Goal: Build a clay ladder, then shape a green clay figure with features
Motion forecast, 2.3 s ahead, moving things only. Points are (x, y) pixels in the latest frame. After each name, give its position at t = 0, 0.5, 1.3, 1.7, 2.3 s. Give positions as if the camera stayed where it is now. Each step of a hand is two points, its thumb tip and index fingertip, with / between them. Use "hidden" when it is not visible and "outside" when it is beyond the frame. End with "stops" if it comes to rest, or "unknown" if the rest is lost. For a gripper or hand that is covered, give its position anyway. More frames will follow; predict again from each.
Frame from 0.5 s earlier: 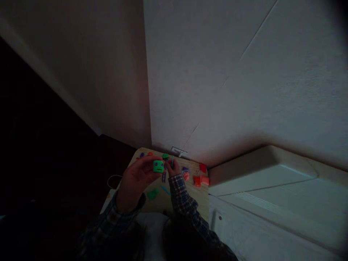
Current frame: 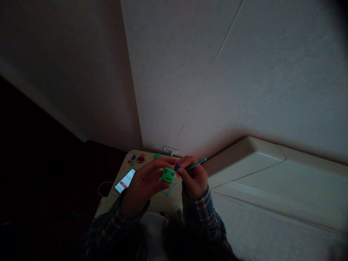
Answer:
green clay head with face: (168, 176) (172, 185) (167, 185) (167, 185) (164, 185)
teal sculpting tool: (195, 165) (202, 173) (222, 175) (226, 179) (226, 183)
small purple clay piece: (177, 166) (182, 176) hidden hidden hidden
left hand: (171, 184)/(172, 170) (176, 196)/(177, 178) (171, 195)/(171, 178) (174, 195)/(172, 178) (171, 192)/(169, 178)
right hand: (177, 169)/(180, 170) (179, 178)/(185, 181) (201, 171)/(196, 173) (197, 177)/(198, 182) (200, 183)/(193, 182)

